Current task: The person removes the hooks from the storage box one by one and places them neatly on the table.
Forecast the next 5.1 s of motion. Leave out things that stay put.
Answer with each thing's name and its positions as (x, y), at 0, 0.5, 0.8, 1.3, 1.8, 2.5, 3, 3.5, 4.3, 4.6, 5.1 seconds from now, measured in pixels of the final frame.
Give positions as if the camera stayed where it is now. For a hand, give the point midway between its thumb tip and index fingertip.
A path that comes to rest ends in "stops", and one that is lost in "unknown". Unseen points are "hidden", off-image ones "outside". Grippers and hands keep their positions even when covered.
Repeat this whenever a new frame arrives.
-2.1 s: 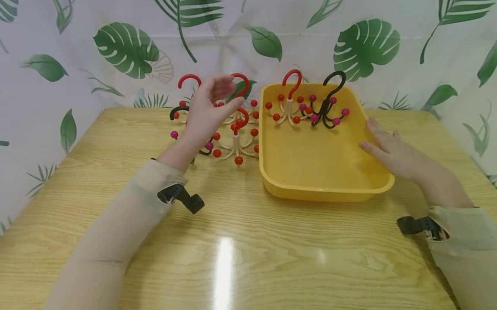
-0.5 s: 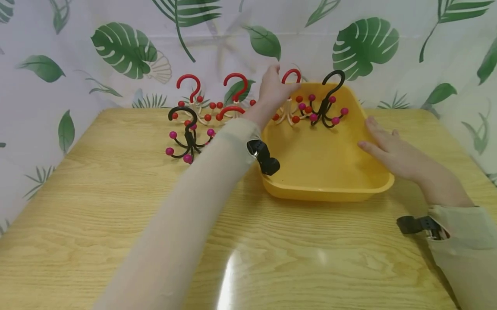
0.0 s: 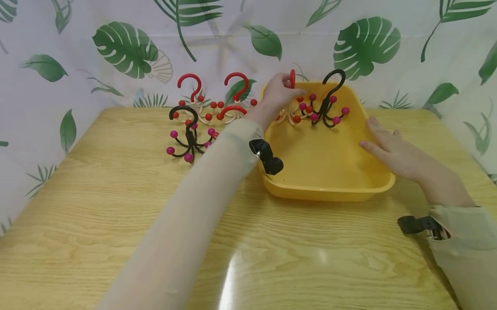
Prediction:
red and cream multi-prong hook: (289, 103) (292, 107) (295, 100) (283, 112) (228, 152) (187, 173) stops
left hand: (302, 90) (304, 93) (310, 84) (296, 86) (238, 123) (189, 148) (189, 151) (188, 149) (187, 145) (190, 123) (257, 123)

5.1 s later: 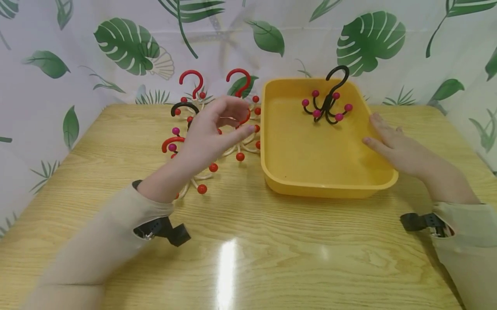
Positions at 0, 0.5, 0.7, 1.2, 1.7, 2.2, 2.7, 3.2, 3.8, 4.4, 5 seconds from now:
black multi-prong hook with pink balls: (328, 98) (328, 98) (328, 98) (328, 98) (328, 98) (328, 98) (329, 98) (329, 102) (336, 111) (298, 134) (235, 161)
left hand: (259, 119) (300, 115) (314, 110) (346, 88) (335, 82) (330, 79) (338, 81) (340, 84) (357, 82) (331, 96) (254, 132)

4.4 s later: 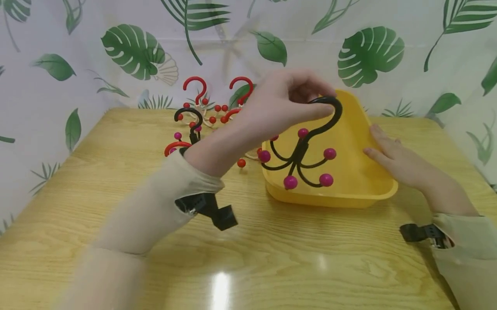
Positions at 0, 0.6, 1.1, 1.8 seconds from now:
black multi-prong hook with pink balls: (302, 146) (239, 170) (234, 177) (237, 179)
left hand: (333, 108) (257, 140) (248, 152) (249, 156)

